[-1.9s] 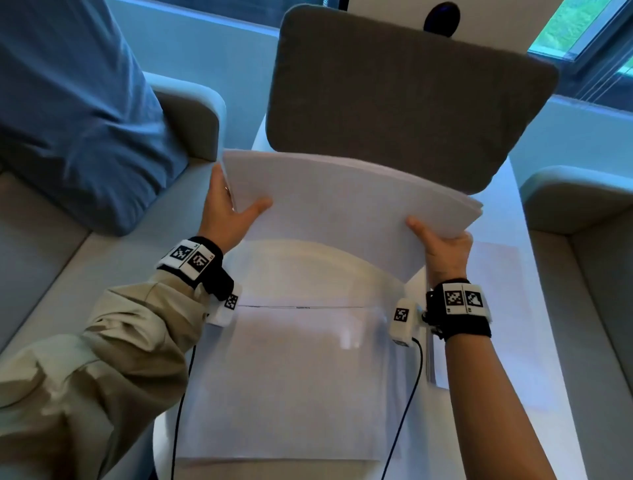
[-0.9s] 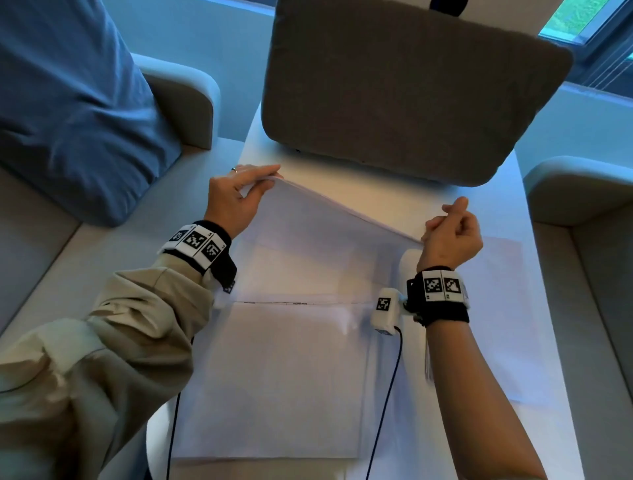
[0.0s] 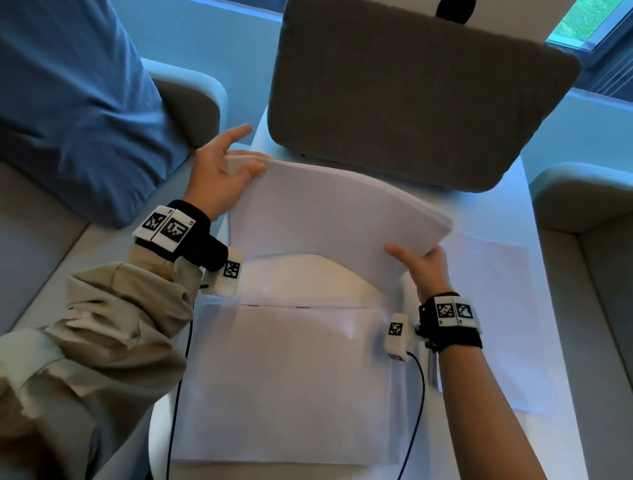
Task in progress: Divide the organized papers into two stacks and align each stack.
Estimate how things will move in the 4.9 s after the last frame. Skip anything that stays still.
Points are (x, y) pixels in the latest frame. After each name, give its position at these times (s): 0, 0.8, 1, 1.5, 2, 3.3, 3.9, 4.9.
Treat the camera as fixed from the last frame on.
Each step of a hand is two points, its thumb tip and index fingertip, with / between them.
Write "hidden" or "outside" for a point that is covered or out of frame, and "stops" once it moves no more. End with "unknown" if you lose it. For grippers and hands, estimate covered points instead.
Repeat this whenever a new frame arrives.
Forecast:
stack of white paper: (331, 216) (343, 218) (344, 224) (376, 221) (410, 263) (482, 318) stops
left hand: (264, 165)/(252, 129) (300, 200)/(285, 177) (292, 213)/(274, 193) (289, 204)/(274, 214) (382, 281)/(365, 250) (448, 350)/(435, 335) (466, 352)/(439, 324) (473, 359)/(430, 329)
right hand: (388, 243)/(400, 229) (401, 221)/(420, 217) (404, 227)/(423, 222) (450, 250)/(456, 251) (515, 305)/(518, 296) (540, 369)/(536, 365) (541, 367)/(542, 357) (531, 360)/(531, 376)

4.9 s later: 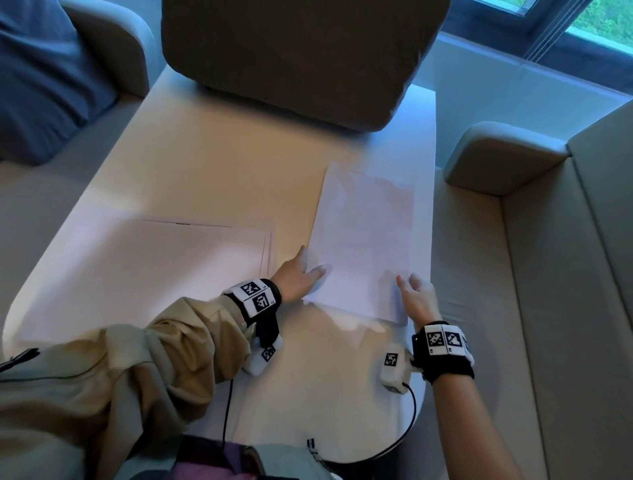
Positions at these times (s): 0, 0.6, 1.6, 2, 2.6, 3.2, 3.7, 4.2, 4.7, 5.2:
stack of white paper: (362, 242) (337, 240) stops
stack of white paper: (156, 277) (156, 277) (155, 283) (146, 279) (152, 277) (141, 277) (133, 277) (142, 266) (116, 202) (124, 224)
left hand: (327, 265)/(302, 246) (287, 246)/(288, 234) (137, 267)/(65, 258) (124, 265)/(58, 245) (122, 268)/(88, 259) (117, 272)/(71, 240) (119, 272)/(76, 246) (116, 247)/(81, 220) (72, 198)/(52, 174) (95, 214)/(78, 188)
right hand: (395, 277)/(400, 295) (393, 273)/(400, 263) (231, 291)/(263, 271) (228, 286)/(233, 277) (243, 276)/(252, 269) (237, 276)/(249, 255) (232, 277)/(237, 249) (235, 262)/(233, 266) (241, 233)/(246, 221) (217, 234)/(248, 219)

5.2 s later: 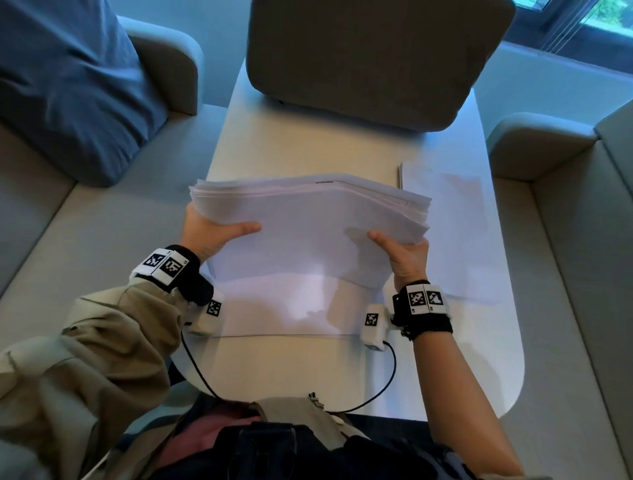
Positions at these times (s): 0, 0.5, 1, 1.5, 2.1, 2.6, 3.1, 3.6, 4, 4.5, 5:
stack of white paper: (310, 230) (313, 219) (330, 178) (324, 186) (311, 192) (324, 188) (339, 157) (328, 192) (327, 188) (350, 173) (343, 205)
left hand: (261, 224)/(238, 203) (299, 200)/(280, 193) (264, 159)/(250, 137) (301, 160)/(278, 135) (274, 129)/(258, 96) (299, 117)/(264, 91) (301, 141)/(276, 130) (307, 146)/(282, 133) (305, 175)/(284, 153) (294, 222)/(287, 212) (300, 212)/(287, 200)
right hand: (369, 233)/(385, 218) (330, 206)/(340, 201) (378, 193)/(387, 187) (363, 177)/(379, 168) (423, 139)/(405, 167) (360, 181)/(381, 164) (392, 151)/(404, 153) (373, 173)/(388, 170) (361, 194)/(381, 183) (338, 248)/(345, 248) (369, 236)/(375, 237)

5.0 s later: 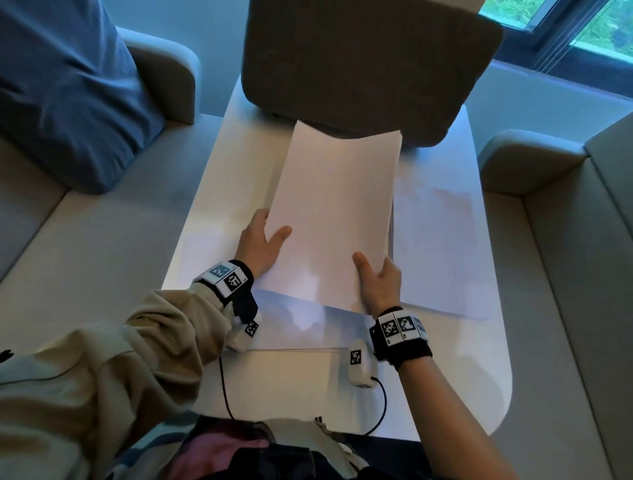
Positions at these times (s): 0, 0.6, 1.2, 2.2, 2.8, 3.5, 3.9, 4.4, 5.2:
stack of white paper: (331, 220) (437, 215) (452, 249) (451, 248) (443, 248) (442, 244) (440, 241) (443, 239) (450, 243)
left hand: (288, 226)/(276, 213) (391, 217)/(377, 201) (407, 259)/(385, 247) (409, 217)/(387, 218) (407, 202)/(386, 209) (426, 321)/(436, 279) (424, 313)/(437, 285) (447, 304)/(442, 265) (417, 228)/(394, 220)
right hand: (357, 251)/(363, 252) (462, 258)/(469, 252) (497, 283)/(487, 292) (491, 248)/(491, 243) (476, 224)/(483, 232) (443, 190)/(439, 184) (434, 187)/(431, 192) (434, 183)/(432, 181) (485, 229)/(490, 230)

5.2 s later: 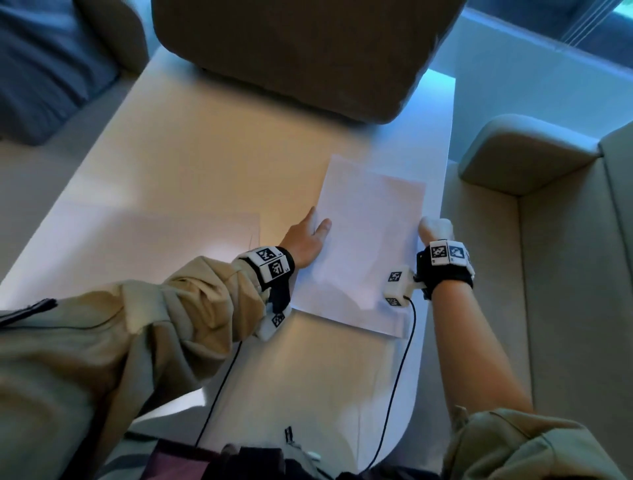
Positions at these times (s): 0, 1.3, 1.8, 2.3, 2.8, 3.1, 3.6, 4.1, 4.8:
stack of white paper: (363, 244) (344, 255) stops
stack of white paper: (139, 252) (139, 252) (142, 284) (133, 279) (132, 275) (137, 263) (130, 185) (128, 212) (108, 176)
left hand: (329, 222)/(313, 209) (137, 249)/(121, 231) (97, 264)/(30, 254) (88, 266)/(30, 247) (94, 262)/(39, 244) (92, 241)/(38, 215) (71, 180)/(45, 164) (84, 178)/(61, 173) (24, 175)/(38, 132)
right hand: (420, 232)/(432, 233) (265, 275)/(274, 264) (212, 287)/(257, 273) (210, 272)/(255, 270) (199, 277)/(248, 261) (184, 272)/(208, 260) (211, 225)/(226, 214) (195, 203)/(260, 183) (203, 196)/(200, 198)

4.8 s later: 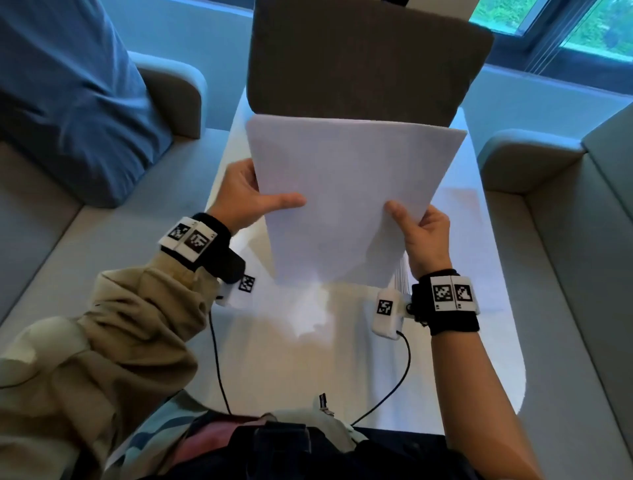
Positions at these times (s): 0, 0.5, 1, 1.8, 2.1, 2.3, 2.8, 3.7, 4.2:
stack of white paper: (344, 196) (345, 210) (348, 200) (430, 197) (456, 233) (451, 241) stops
left hand: (307, 200)/(293, 174) (338, 175)/(317, 160) (329, 211)/(313, 194) (391, 228)/(380, 221) (426, 262)/(417, 261) (426, 270)/(411, 273) (419, 277)/(406, 265) (419, 265)/(408, 272) (418, 280)/(405, 266)
right hand: (389, 205)/(390, 206) (382, 190)/(398, 182) (371, 211)/(384, 203) (464, 248)/(456, 253) (491, 273)/(486, 277) (488, 277)/(483, 278) (496, 280)/(496, 287) (493, 281)/(490, 288) (463, 277)/(470, 261)

